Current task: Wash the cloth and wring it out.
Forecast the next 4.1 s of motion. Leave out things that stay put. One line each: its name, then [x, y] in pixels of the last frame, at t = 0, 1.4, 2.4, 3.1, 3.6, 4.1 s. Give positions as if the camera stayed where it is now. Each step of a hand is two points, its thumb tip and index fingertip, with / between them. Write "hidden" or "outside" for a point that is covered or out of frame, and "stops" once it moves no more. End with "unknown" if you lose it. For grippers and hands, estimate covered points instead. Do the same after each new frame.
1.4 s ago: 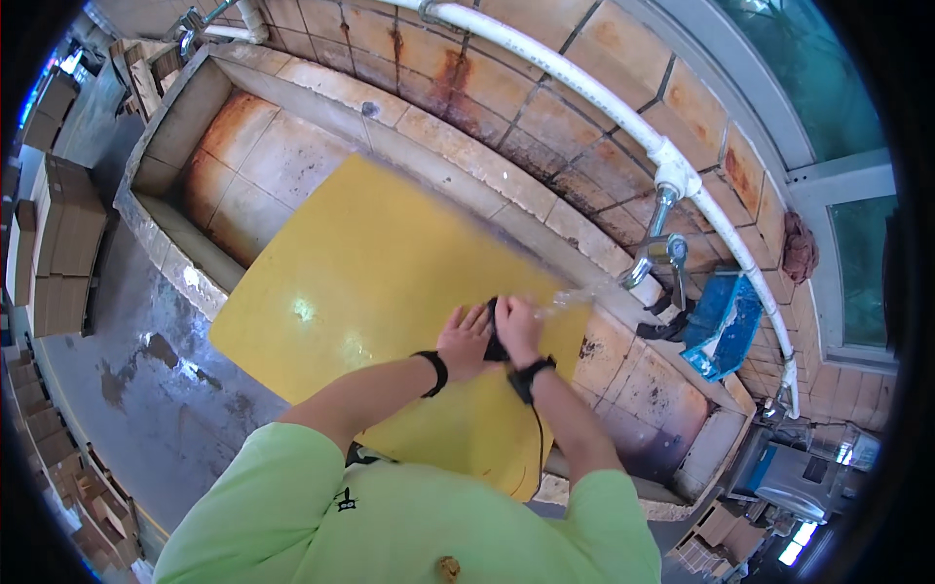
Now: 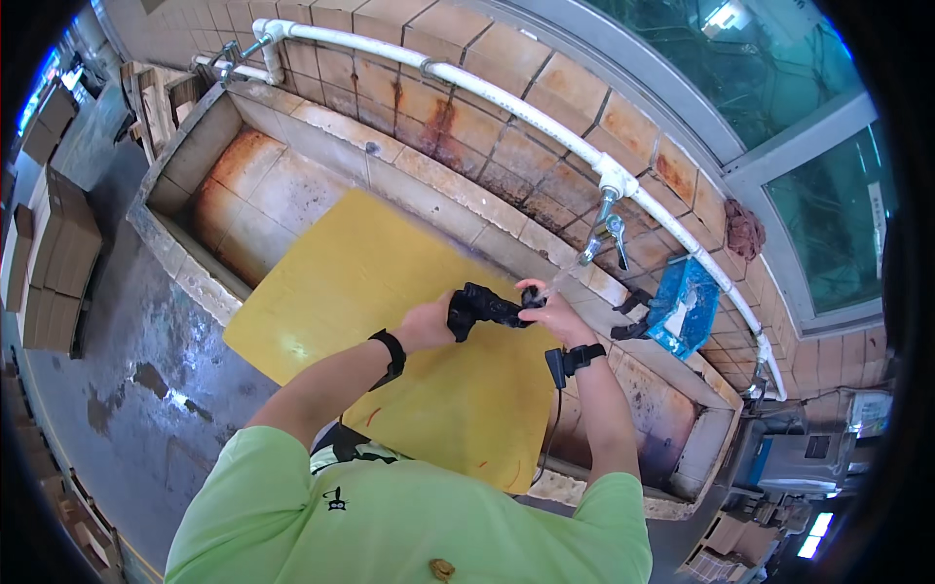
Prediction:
black cloth: [488, 310] [465, 320] [466, 347] [459, 362] [484, 346] [484, 323]
black cloth: [482, 302] [471, 310] [441, 315] stops
left hand: [463, 332]/[460, 297] [412, 337]/[413, 320] [426, 399]/[449, 386] [439, 398]/[459, 393] [444, 395]/[459, 386] [448, 361]/[452, 350]
right hand: [519, 307]/[521, 288] [524, 288]/[534, 284] [491, 318]/[495, 322] [463, 341]/[470, 341] [511, 308]/[519, 305] [551, 299]/[548, 294]

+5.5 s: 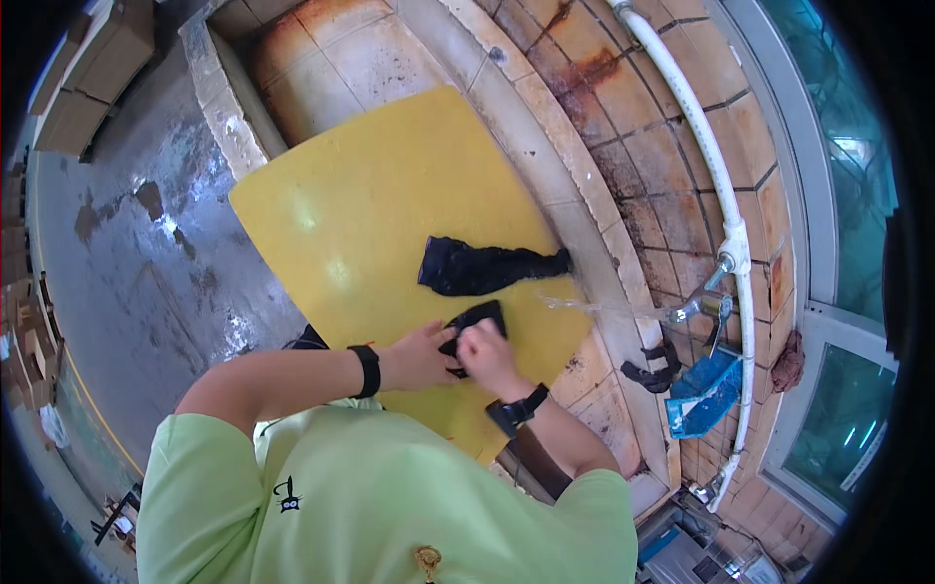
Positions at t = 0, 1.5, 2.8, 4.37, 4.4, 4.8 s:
black cloth: [476, 321] [489, 353] [492, 360] [481, 369] [491, 361] [493, 364]
black cloth: [484, 267] [512, 302] [496, 309] [476, 307] [493, 307] [490, 308]
left hand: [431, 385]/[457, 382] [459, 353]/[466, 328] [439, 375]/[462, 352] [448, 394]/[464, 355] [448, 391]/[466, 353] [434, 390]/[458, 360]
right hand: [461, 344]/[470, 345] [565, 305]/[579, 294] [549, 287]/[560, 284] [516, 298]/[520, 304] [535, 293]/[537, 299] [528, 285]/[533, 289]

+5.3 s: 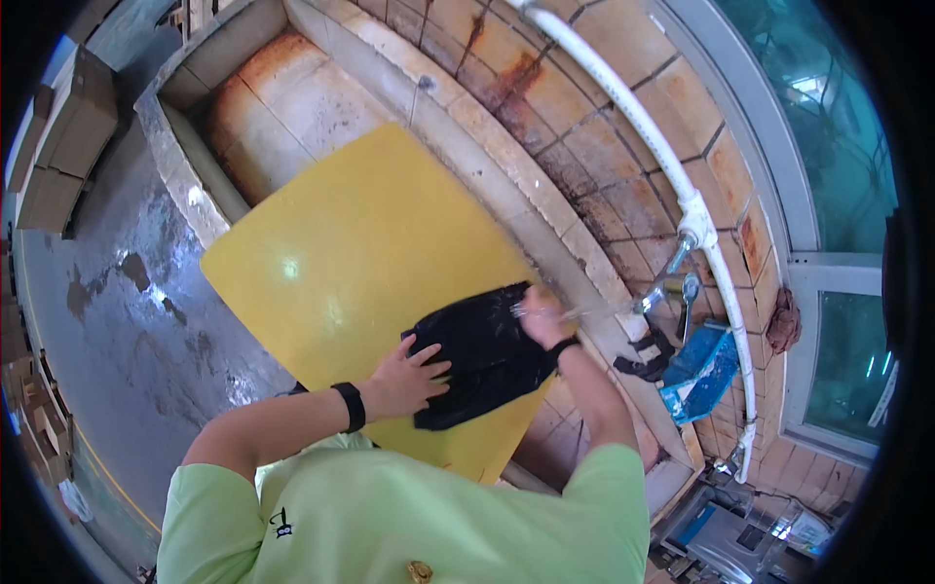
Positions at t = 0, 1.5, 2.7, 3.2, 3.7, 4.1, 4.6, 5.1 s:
black cloth: [486, 380] [482, 366] [474, 364] [457, 383] [495, 309] [475, 326] [484, 347] [470, 365]
black cloth: [467, 327] [490, 323] [463, 330] [448, 342] [492, 285] [470, 290] [484, 314] [474, 341]
left hand: [425, 408]/[445, 388] [432, 349]/[451, 309] [414, 402]/[442, 375] [423, 408]/[438, 389] [413, 339]/[439, 322] [451, 365]/[457, 316] [446, 386]/[459, 334] [434, 402]/[456, 335]
right hand: [520, 299]/[529, 296] [531, 362]/[554, 342] [502, 307]/[513, 299] [466, 347]/[474, 344] [559, 294]/[566, 263] [508, 303]/[526, 284] [503, 311]/[519, 285] [498, 334]/[514, 318]

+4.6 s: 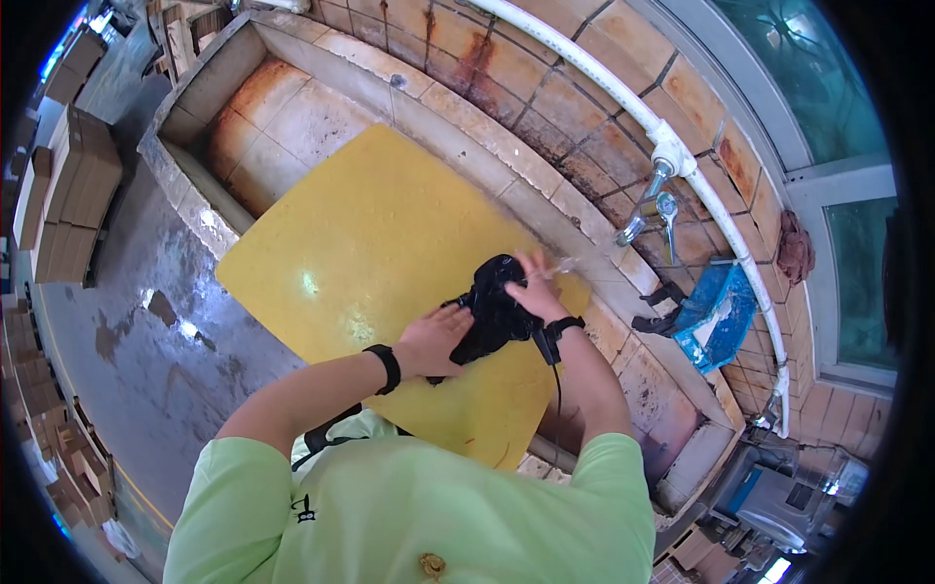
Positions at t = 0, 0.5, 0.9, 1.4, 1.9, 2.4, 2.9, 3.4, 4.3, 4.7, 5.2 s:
black cloth: [494, 321] [482, 340] [457, 358] [475, 330] [484, 286] [487, 322] [496, 334] [490, 339] [483, 331] stops
black cloth: [489, 289] [482, 316] [460, 351] [476, 320] [477, 267] [478, 302] [490, 315] [489, 322] [483, 315] [480, 320] [480, 325]
left hand: [460, 363]/[466, 311] [450, 381]/[464, 313] [456, 359]/[466, 338] [476, 341]/[468, 303] [450, 338]/[480, 313] [456, 373]/[468, 314] [467, 365]/[468, 307] [475, 360]/[473, 298] [484, 353]/[470, 287] [453, 377]/[470, 298] [461, 368]/[479, 315]
right hand: [509, 284]/[521, 257] [505, 306]/[520, 289] [453, 351]/[461, 345] [480, 288]/[479, 302] [492, 268]/[508, 248] [490, 282]/[507, 269] [514, 302]/[524, 290] [502, 324]/[510, 311] [489, 320]/[496, 320] [502, 320]/[509, 301] [460, 337]/[467, 338]

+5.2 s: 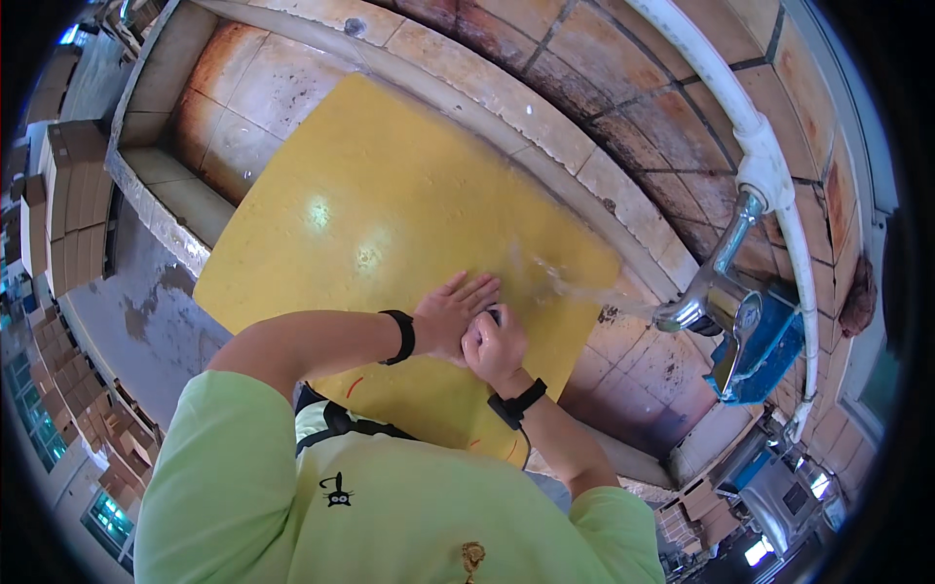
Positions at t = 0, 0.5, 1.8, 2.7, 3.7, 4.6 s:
black cloth: [494, 317] [520, 290] [552, 294] [596, 289] [547, 298] [599, 279]
black cloth: [494, 312] [512, 279] [537, 270] [544, 283] [547, 272] [534, 246]
left hand: [472, 359]/[494, 296] [479, 317]/[486, 259] [555, 211]/[545, 196] [602, 266]/[595, 236] [557, 229]/[561, 233] [562, 201]/[564, 189]
right hand: [470, 329]/[478, 331] [554, 245]/[545, 250] [573, 277]/[601, 237] [617, 269]/[628, 246] [598, 233]/[599, 239] [614, 279]/[633, 271]

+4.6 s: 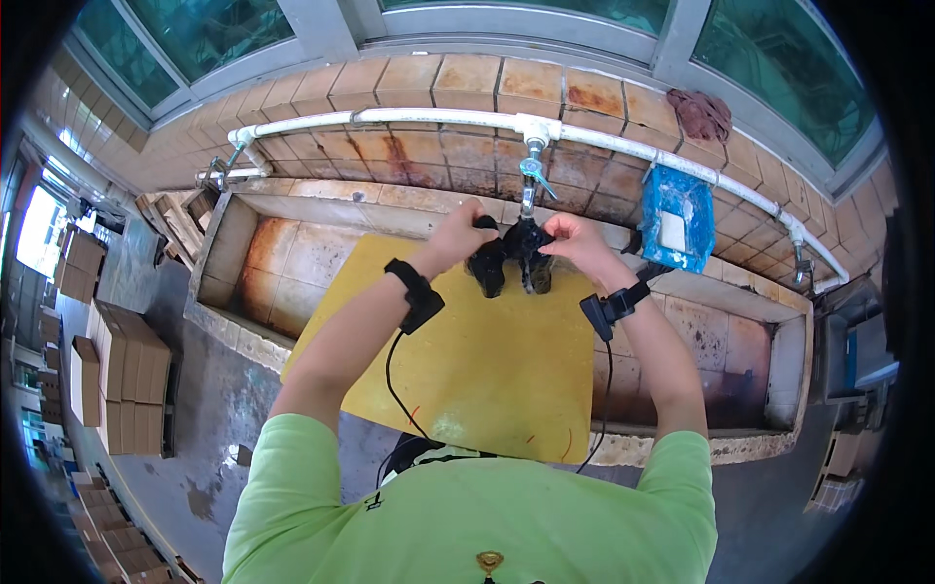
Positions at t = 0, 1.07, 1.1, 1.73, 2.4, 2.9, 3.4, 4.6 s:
black cloth: [532, 255] [553, 266] [557, 266] [528, 274] [521, 269] [526, 268] [541, 258] [438, 263]
black cloth: [488, 260] [509, 258] [516, 262] [511, 270] [496, 260] [502, 272] [517, 265] [421, 269]
left hand: [486, 227]/[485, 221] [507, 235]/[512, 225] [513, 237]/[518, 226] [511, 255]/[529, 228] [482, 240]/[491, 221] [510, 258]/[513, 254] [540, 233]/[528, 226] [386, 257]/[441, 283]
right hand: [540, 250]/[546, 238] [565, 242]/[564, 246] [562, 242]/[563, 251] [527, 253]/[535, 247] [509, 229]/[507, 219] [534, 248]/[527, 219] [561, 210]/[559, 194] [435, 276]/[444, 254]

